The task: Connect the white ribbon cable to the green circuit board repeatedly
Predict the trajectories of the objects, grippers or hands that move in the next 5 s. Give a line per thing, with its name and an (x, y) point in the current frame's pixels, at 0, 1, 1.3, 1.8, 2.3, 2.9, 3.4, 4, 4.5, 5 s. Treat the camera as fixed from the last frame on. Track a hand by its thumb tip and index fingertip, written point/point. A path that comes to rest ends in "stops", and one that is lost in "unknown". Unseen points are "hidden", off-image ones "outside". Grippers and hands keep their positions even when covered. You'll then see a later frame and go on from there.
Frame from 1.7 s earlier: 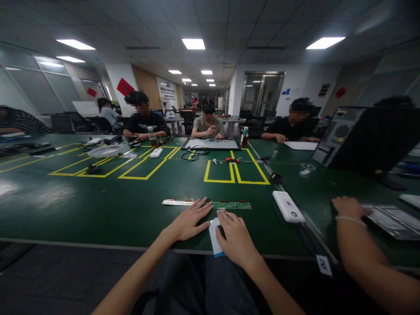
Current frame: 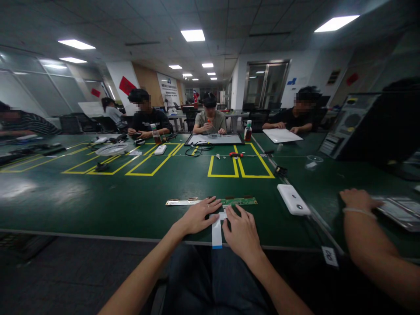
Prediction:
white ribbon cable: (217, 226) (212, 222) (157, 203) (116, 202) (125, 201) (135, 200) (221, 218) stops
long green circuit board: (211, 201) (205, 200) (139, 201) (88, 215) (85, 214) (82, 213) (82, 213) (82, 213) (83, 213) (119, 201)
left hand: (219, 217)/(224, 204) (214, 218)/(223, 208) (157, 200)/(162, 193) (113, 201)/(112, 193) unknown
right hand: (226, 220)/(224, 208) (235, 222)/(233, 229) (234, 222)/(233, 231) (232, 223)/(231, 229) (232, 222)/(231, 229) (232, 222)/(230, 228) (230, 223)/(224, 218) stops

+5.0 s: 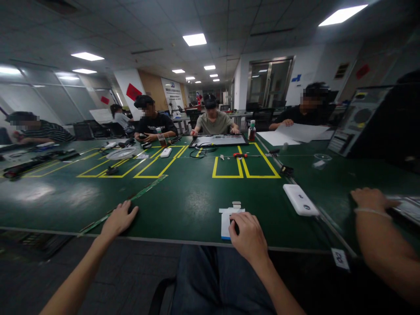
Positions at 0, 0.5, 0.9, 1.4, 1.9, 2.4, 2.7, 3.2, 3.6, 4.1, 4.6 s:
white ribbon cable: (226, 220) (226, 220) (225, 219) (221, 221) (216, 222) (216, 224) (216, 223) (216, 225) stops
long green circuit board: (129, 202) (204, 189) (211, 189) (210, 190) (211, 196) (214, 200) stops
left hand: (141, 205)/(137, 201) (199, 198)/(202, 191) (206, 202)/(211, 197) (221, 200)/(227, 197) (218, 206)/(225, 201) (220, 212)/(227, 204) (221, 211)/(227, 203) (223, 214)/(228, 206) (224, 214)/(228, 205) (225, 214)/(229, 206) (226, 220)/(234, 211)
right hand: (236, 222)/(229, 220) (237, 221)/(230, 211) (234, 221)/(229, 207) (231, 222)/(226, 207) (227, 222)/(222, 210) (228, 223)/(224, 211) (228, 223)/(224, 210) (228, 223)/(224, 210) (229, 222)/(226, 208) (228, 222)/(226, 207) (236, 218)/(245, 201)

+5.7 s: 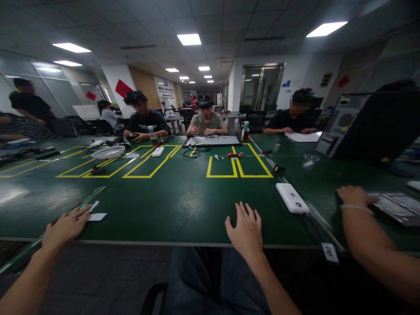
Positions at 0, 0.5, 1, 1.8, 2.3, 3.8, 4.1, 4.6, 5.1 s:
white ribbon cable: (93, 214) (91, 213) (103, 212) (212, 225) (215, 231) (215, 230) (215, 229) (215, 231) (214, 234)
long green circuit board: (64, 222) (60, 224) (71, 216) (71, 216) (71, 216) (103, 208) (157, 195) (210, 202) (210, 202)
left hand: (89, 209)/(93, 204) (91, 211)/(79, 217) (103, 208)/(94, 214) (206, 232)/(218, 215) (213, 237)/(225, 221) (125, 208)/(121, 202) (168, 206)/(166, 194) (211, 219)/(215, 205) (215, 217)/(221, 204)
right hand: (231, 217)/(237, 204) (232, 217)/(236, 205) (231, 217)/(235, 205) (229, 222)/(221, 210) (227, 222)/(220, 215) stops

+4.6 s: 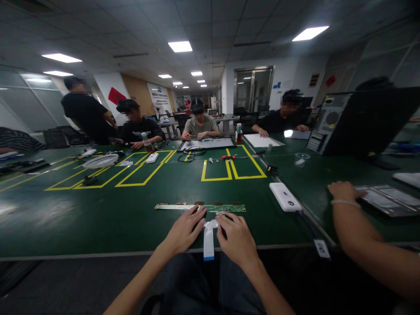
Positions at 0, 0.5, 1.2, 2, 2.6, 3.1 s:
left hand: (205, 223)/(208, 210) (209, 221)/(215, 207) (213, 225)/(220, 209) (212, 223)/(220, 210) (213, 221)/(220, 210) (215, 232)/(223, 220)
right hand: (220, 226)/(214, 218) (220, 228)/(213, 219) (219, 228)/(215, 215) (220, 226)/(216, 214) (223, 226)/(216, 213) (225, 228)/(217, 226)

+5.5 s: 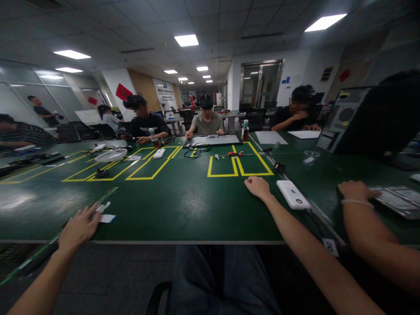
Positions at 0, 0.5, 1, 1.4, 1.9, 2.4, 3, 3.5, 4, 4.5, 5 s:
white ribbon cable: (103, 214) (105, 214) (109, 215) (157, 201) (217, 216) (220, 216) (215, 218) stops
long green circuit board: (73, 224) (76, 221) (79, 217) (79, 217) (79, 217) (79, 217) (79, 217) (97, 214) (109, 212) (197, 195) (210, 194)
left hand: (99, 211)/(97, 205) (101, 212)/(91, 215) (111, 213)/(107, 212) (159, 208)/(161, 202) (221, 231)/(227, 215) (225, 234)/(229, 215) (185, 218)/(186, 199) unknown

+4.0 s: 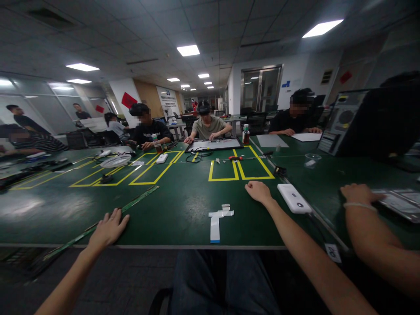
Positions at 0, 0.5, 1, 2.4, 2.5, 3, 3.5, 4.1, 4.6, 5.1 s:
long green circuit board: (112, 217) (196, 199) (208, 198) (207, 201) stops
left hand: (130, 217)/(125, 210) (201, 206)/(200, 196) (215, 207)/(214, 197) (221, 216)/(223, 204) stops
right hand: (245, 186)/(247, 191) (246, 185)/(248, 191) (246, 186)/(247, 191) (224, 219)/(220, 211) (224, 219)/(220, 211) (223, 219)/(221, 210) (223, 219)/(223, 207) (225, 218)/(226, 205) (230, 217)/(227, 207) (228, 218)/(225, 210)

